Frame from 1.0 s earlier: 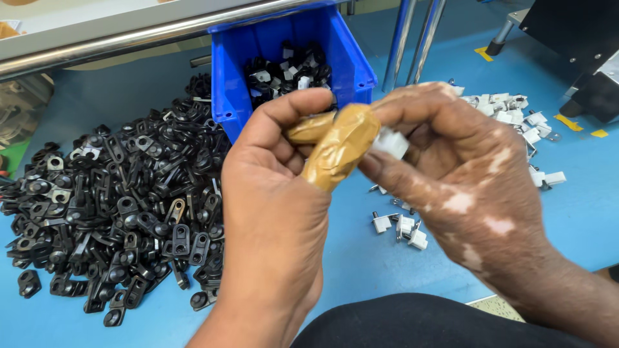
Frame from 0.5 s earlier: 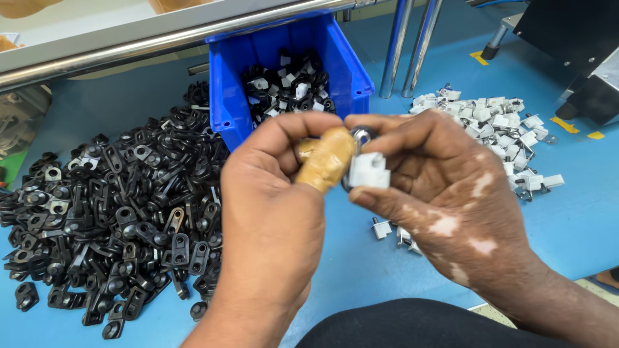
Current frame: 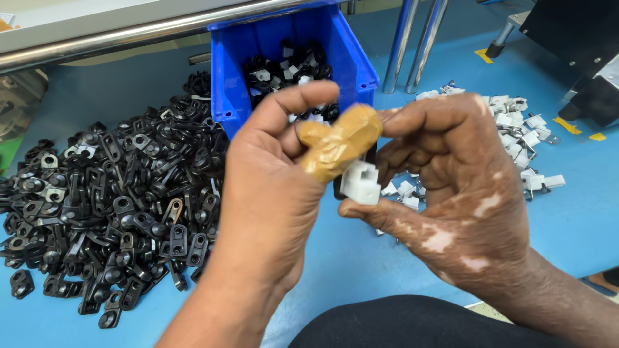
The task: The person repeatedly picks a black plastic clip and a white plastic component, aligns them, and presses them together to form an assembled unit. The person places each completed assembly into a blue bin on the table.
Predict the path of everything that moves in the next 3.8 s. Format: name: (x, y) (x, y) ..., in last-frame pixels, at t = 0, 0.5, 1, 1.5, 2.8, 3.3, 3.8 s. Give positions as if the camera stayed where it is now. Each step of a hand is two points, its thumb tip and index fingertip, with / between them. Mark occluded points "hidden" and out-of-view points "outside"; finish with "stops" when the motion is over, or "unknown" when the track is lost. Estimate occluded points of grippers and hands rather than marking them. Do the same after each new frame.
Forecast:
black plastic clip: (356, 169) (364, 171) (377, 160) (356, 197) (333, 167) (340, 201) (327, 193)
white plastic component with metal tab: (361, 184) (360, 190) (378, 181) (369, 208) (374, 175) (353, 179) (355, 184)
left hand: (356, 129)/(339, 101) (353, 146)/(351, 131) (342, 162)/(337, 121) (338, 220)/(334, 174) (308, 170)/(319, 156) (316, 194)/(336, 194) (309, 199)/(332, 202)
right hand: (353, 215)/(398, 127) (355, 225)/(393, 132) (365, 218)/(411, 117) (360, 254)/(353, 204) (365, 190)/(351, 168) (357, 186)/(350, 167) (362, 194)/(353, 177)

